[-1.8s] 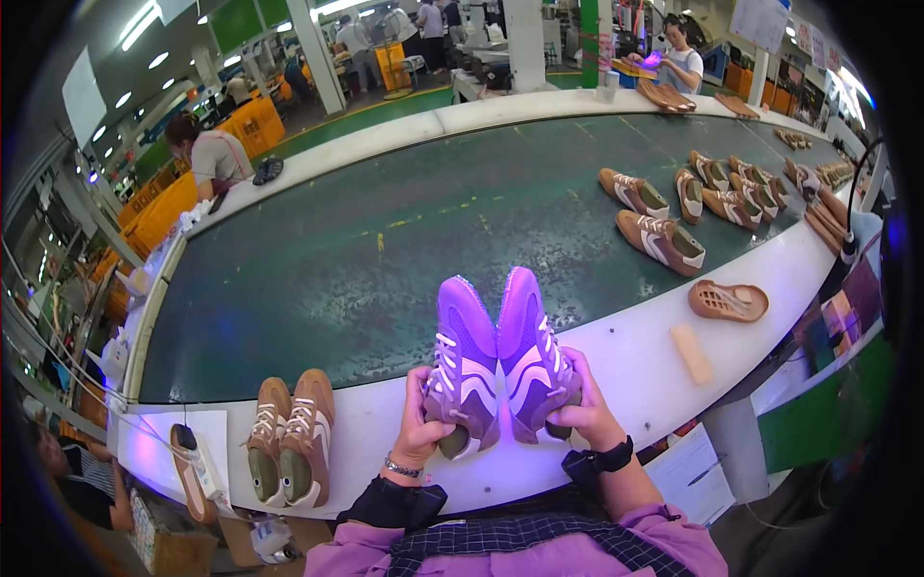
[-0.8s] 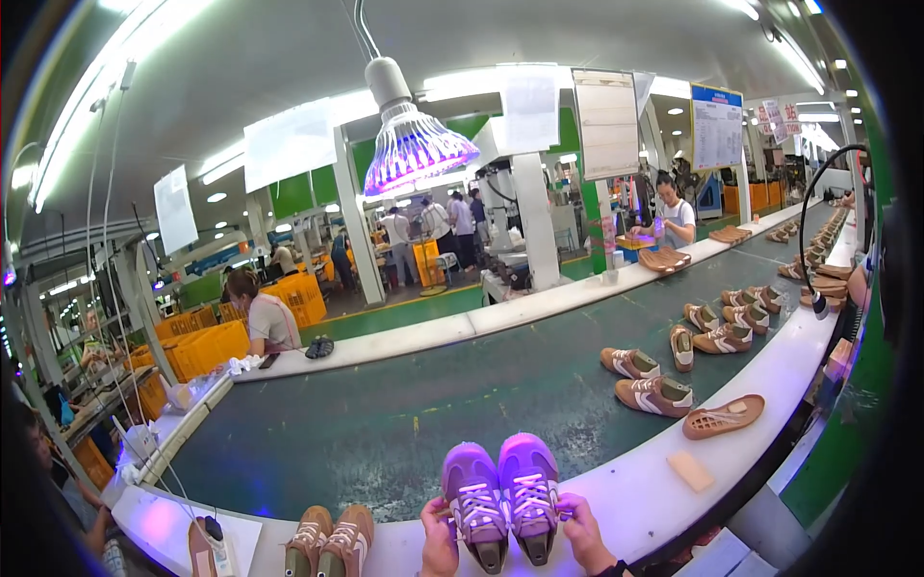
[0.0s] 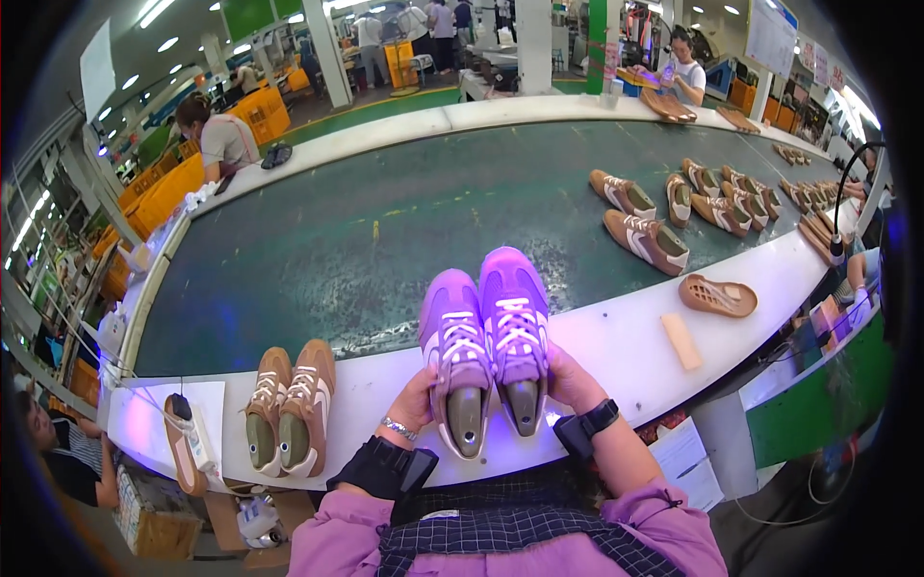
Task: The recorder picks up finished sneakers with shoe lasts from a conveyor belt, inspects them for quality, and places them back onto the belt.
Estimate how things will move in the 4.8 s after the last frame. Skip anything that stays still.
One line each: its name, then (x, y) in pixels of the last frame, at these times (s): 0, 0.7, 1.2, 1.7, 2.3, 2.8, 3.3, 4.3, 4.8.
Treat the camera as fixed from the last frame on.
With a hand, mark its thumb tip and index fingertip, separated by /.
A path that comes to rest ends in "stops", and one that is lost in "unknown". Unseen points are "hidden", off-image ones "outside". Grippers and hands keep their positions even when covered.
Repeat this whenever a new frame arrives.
brown sneaker with green last: (456, 361) (389, 313) (397, 314) (398, 315) (399, 316) (395, 316) (397, 318) (371, 409) (346, 408)
brown sneaker with green last: (515, 339) (526, 292) (529, 296) (530, 301) (531, 301) (536, 300) (536, 303) (481, 344) (482, 347)
left hand: (431, 361)/(464, 355) (376, 318)/(390, 307) (386, 319)/(398, 308) unknown
right hand: (550, 350)/(510, 332) (532, 288)/(518, 281) (536, 294)/(517, 291) (534, 298)/(519, 293) (534, 300)/(519, 295) (534, 302)/(527, 295) (534, 303)/(528, 295) (502, 319)/(462, 346) (504, 324)/(473, 338)

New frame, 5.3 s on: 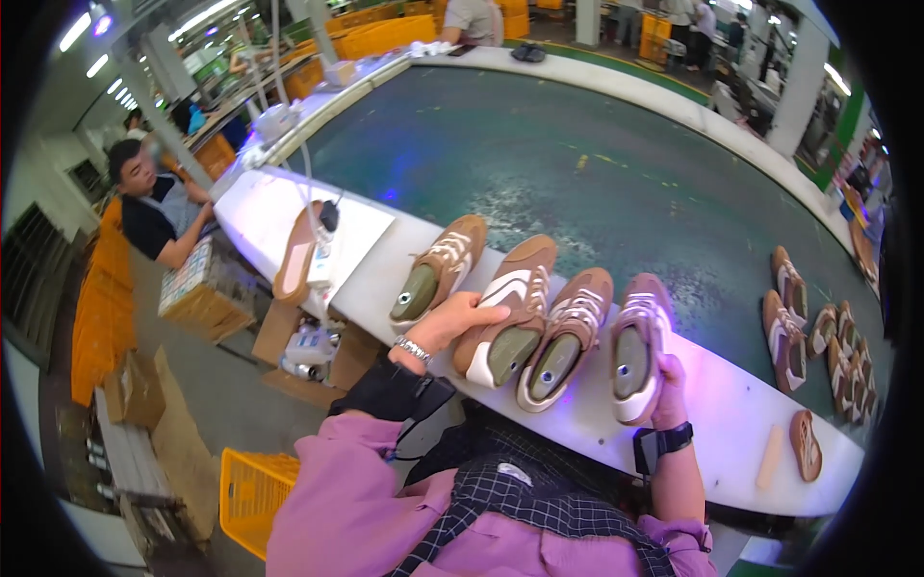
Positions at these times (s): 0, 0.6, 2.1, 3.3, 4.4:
brown sneaker with green last: (641, 348) (622, 343) (726, 358) (728, 362) (720, 363)
brown sneaker with green last: (508, 310) (511, 312) (625, 292) (627, 298) (635, 310)
left hand: (504, 309)/(506, 311) (502, 317)/(508, 302) (620, 287)/(623, 281) (625, 293)/(627, 286) (626, 297)/(637, 288)
right hand: (661, 355)/(635, 340) (638, 349)/(610, 333) (741, 360)/(724, 344) (740, 362)/(724, 349) (741, 368)/(727, 347)

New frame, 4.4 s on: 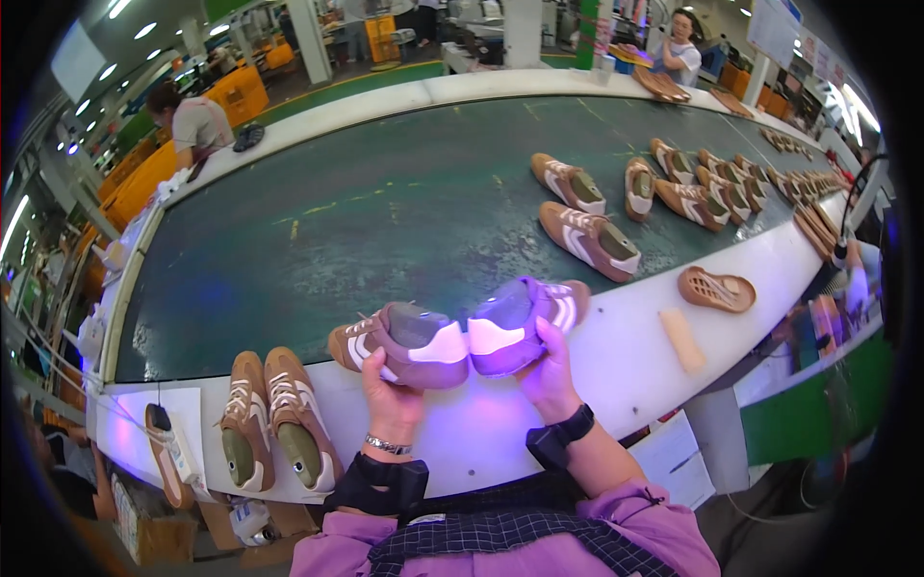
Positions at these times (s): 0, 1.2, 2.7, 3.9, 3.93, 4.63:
brown sneaker with green last: (525, 323) (669, 326) stops
brown sneaker with green last: (403, 345) (337, 411) stops
brown sneaker with green last: (589, 239) (589, 239) (418, 392) (412, 385) (425, 381) (421, 383)
brown sneaker with green last: (567, 182) (567, 182) (557, 184) (535, 184) (557, 184) (548, 191)
left hand: (375, 349)/(390, 326) (304, 448)/(302, 424) (380, 380)/(419, 368) (373, 377)/(420, 366) (379, 377)/(423, 365) (392, 378)/(419, 365)
right hand: (544, 319)/(520, 307) (632, 238)/(640, 225) (580, 168)/(607, 156) (535, 195)/(549, 189) (539, 198)/(555, 187) (552, 217)/(566, 209)

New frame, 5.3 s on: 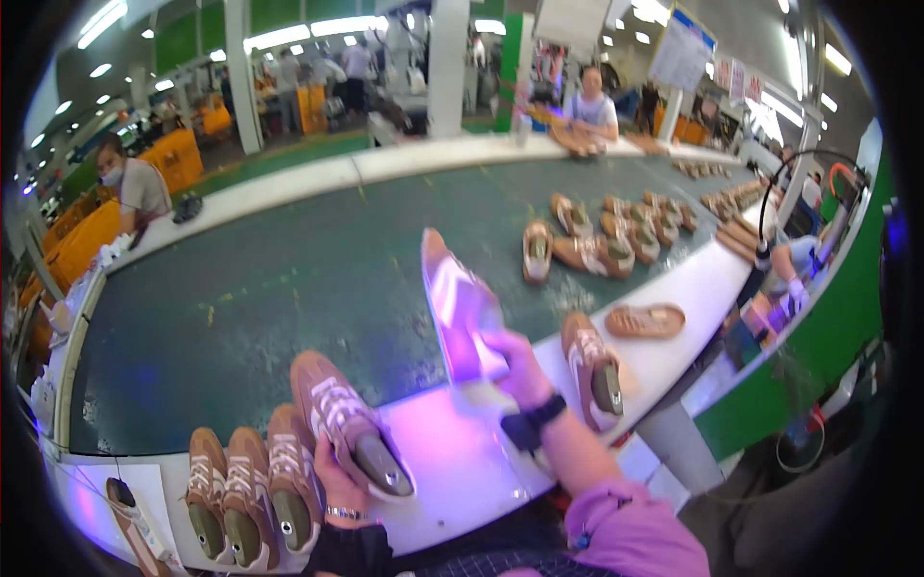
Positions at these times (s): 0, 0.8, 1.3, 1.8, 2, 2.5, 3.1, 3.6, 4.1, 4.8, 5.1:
brown sneaker with green last: (349, 424) (355, 446) (365, 448) (316, 399) (316, 395) (323, 391) (323, 391) (321, 393) (318, 392) (312, 394) (332, 401)
brown sneaker with green last: (459, 307) (420, 408) (431, 427) (456, 348) (457, 355) (460, 358) (460, 358) (461, 360) (461, 361) (466, 358) (458, 369)
left hand: (311, 437)/(352, 419) (338, 458)/(362, 424) (344, 444)/(372, 422) (298, 396)/(308, 372) (306, 398)/(314, 381) (307, 397)/(315, 381) (307, 395)/(315, 381) (307, 395)/(315, 379) (308, 394)/(316, 379) (312, 399)/(308, 382) (316, 401)/(327, 380)
right hand: (483, 338)/(458, 330) (466, 448)/(446, 391) (462, 428)/(430, 412) (476, 337)/(456, 324) (475, 346)/(457, 334) (478, 351)/(459, 340) stops

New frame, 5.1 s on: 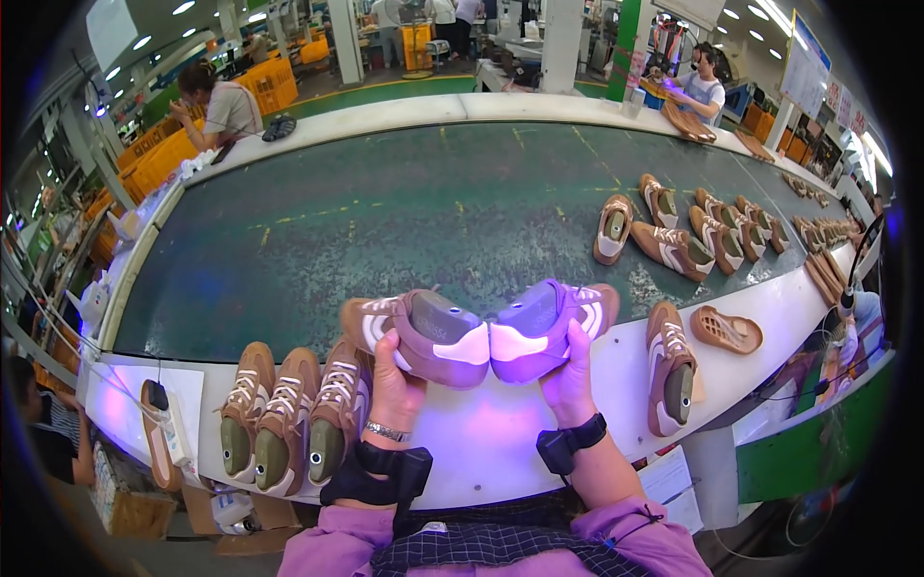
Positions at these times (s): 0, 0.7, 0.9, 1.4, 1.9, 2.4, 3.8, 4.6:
brown sneaker with green last: (338, 413) (338, 413) (338, 413) (338, 413) (350, 403) (305, 414) (453, 338) (408, 331)
brown sneaker with green last: (419, 336) (468, 363) (448, 384) (419, 402) (332, 424) stops
brown sneaker with green last: (550, 329) (515, 357) (497, 378) (481, 392) (469, 400) (429, 414) (531, 333) (540, 323)
left hand: (394, 331)/(410, 311) (426, 345)/(460, 332) (415, 369)/(450, 355) (405, 436)/(397, 412) (360, 441)/(324, 409) (289, 470)/(303, 403) (431, 335)/(453, 323) (392, 336)/(403, 318)
right hand: (575, 322)/(554, 304) (552, 323)/(517, 317) (531, 333)/(493, 322) (509, 350)/(471, 348) (497, 357)/(463, 354) (455, 383)/(422, 384) (554, 308)/(523, 296) (567, 318)/(544, 304)

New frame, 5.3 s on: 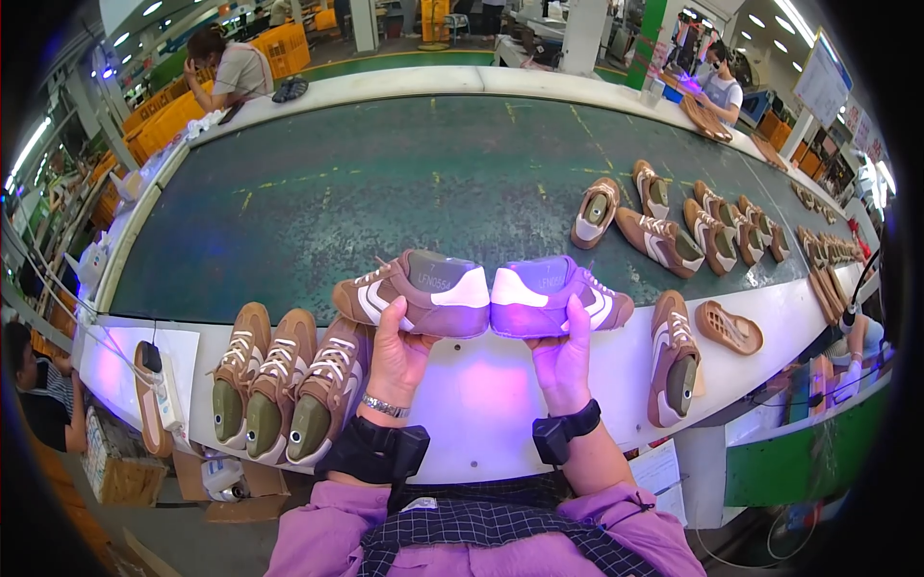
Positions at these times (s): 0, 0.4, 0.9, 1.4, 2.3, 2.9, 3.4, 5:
brown sneaker with green last: (414, 296) (411, 299) (404, 299) (428, 328) (396, 376) (405, 387) (409, 376) (441, 336)
brown sneaker with green last: (557, 297) (564, 303) (578, 298) (547, 320) (632, 333) stops
brown sneaker with green last: (595, 212) (595, 212) (595, 212) (595, 212) (595, 212) (580, 210) (613, 144) (514, 334)
left hand: (399, 297)/(411, 283) (399, 303)/(412, 288) (403, 309)/(407, 287) (398, 318)/(432, 298) (359, 382)/(405, 368) (379, 402)/(414, 398) (374, 384)/(415, 373) (411, 331)/(446, 324)
right hand: (579, 297)/(554, 283) (576, 304)/(555, 289) (571, 305)/(572, 287) (562, 302)/(529, 287) (680, 261)/(683, 231) (578, 212)/(590, 216) (634, 153)/(605, 140) (550, 336)/(526, 324)

